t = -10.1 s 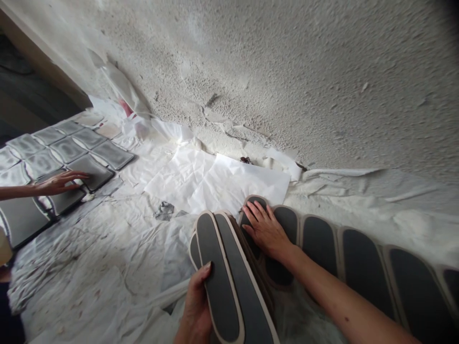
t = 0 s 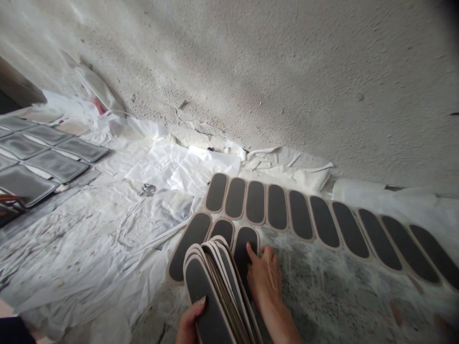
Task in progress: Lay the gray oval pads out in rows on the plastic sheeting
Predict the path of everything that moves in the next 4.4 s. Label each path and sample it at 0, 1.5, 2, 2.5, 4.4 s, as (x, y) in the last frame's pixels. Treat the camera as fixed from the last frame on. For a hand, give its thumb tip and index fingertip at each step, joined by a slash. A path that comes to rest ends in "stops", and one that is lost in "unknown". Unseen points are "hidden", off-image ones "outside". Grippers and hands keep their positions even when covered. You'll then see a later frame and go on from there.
stack of gray oval pads: (217, 294) (233, 314) (246, 314) (254, 305) (264, 332)
gray oval pad: (245, 253) (270, 256) stops
gray oval pad: hidden (278, 279) (277, 276) (275, 259) (292, 261)
left hand: (207, 299)/(213, 300) (223, 298)/(234, 300) (235, 297)/(249, 305) (246, 293)/(255, 298) (257, 318)/(260, 317)
right hand: (255, 264)/(247, 246) (290, 279)/(291, 281) (288, 279)/(293, 284) (279, 266)/(274, 247) (326, 291)/(326, 284)

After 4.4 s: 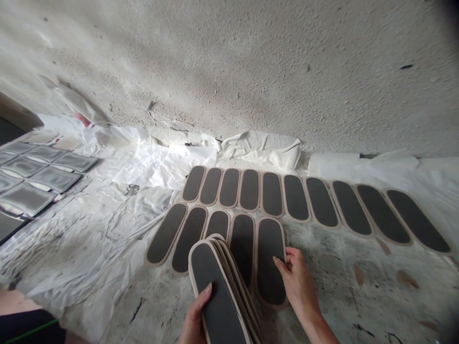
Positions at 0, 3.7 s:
stack of gray oval pads: (221, 294) (258, 282)
left hand: (213, 283)/(221, 284) (248, 270)/(256, 273)
right hand: (277, 255)/(283, 251) (317, 264)/(312, 250)

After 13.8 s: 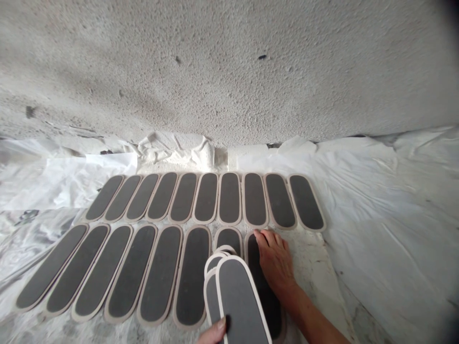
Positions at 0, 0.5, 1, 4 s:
stack of gray oval pads: hidden (228, 314) (234, 316) (305, 310)
gray oval pad: hidden (275, 320) (307, 291) (314, 273)
right hand: (265, 242)/(254, 231) (284, 296)/(289, 305) (308, 263)/(309, 269) (350, 269)/(342, 258)

